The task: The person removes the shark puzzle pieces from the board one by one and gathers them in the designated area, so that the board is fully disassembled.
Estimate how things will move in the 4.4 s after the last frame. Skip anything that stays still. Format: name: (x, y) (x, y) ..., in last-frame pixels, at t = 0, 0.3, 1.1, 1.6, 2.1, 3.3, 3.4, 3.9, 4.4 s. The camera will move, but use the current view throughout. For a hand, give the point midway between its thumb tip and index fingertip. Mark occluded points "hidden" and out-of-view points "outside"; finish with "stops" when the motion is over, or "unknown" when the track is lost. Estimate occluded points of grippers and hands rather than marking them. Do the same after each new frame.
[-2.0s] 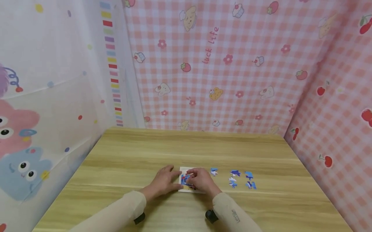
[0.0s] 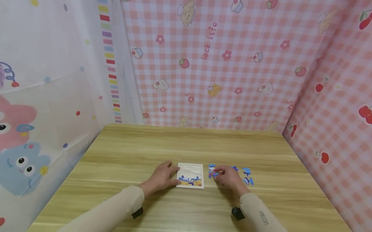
left hand: (179, 172) (179, 172) (179, 172) (179, 172) (179, 172) (187, 179) stops
right hand: (213, 173) (214, 172) (214, 172) (212, 174) (210, 174) (196, 179) (196, 179) (195, 178) (201, 178)

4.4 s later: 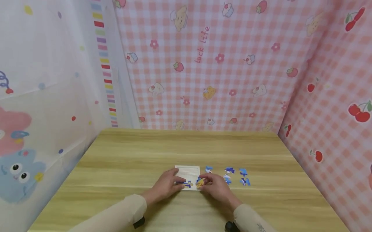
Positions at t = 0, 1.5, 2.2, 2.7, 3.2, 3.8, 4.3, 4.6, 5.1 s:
yellow-orange and blue corner puzzle piece: (200, 183) (249, 192) stops
blue, white and yellow edge puzzle piece: (188, 184) (188, 184) (188, 184) (188, 184) (187, 184) (186, 184) (210, 186) (223, 190) (229, 190)
left hand: (184, 181) (183, 181) (176, 177) stops
right hand: (198, 180) (243, 188) (201, 180) (189, 182) (188, 182) (188, 181) (210, 183) (223, 186) (225, 184)

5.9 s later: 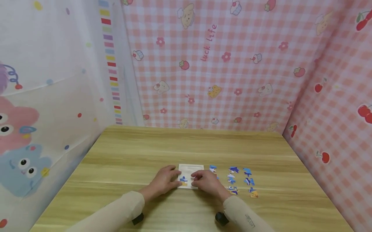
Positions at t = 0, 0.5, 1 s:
right hand: (190, 178) (184, 178) (183, 179)

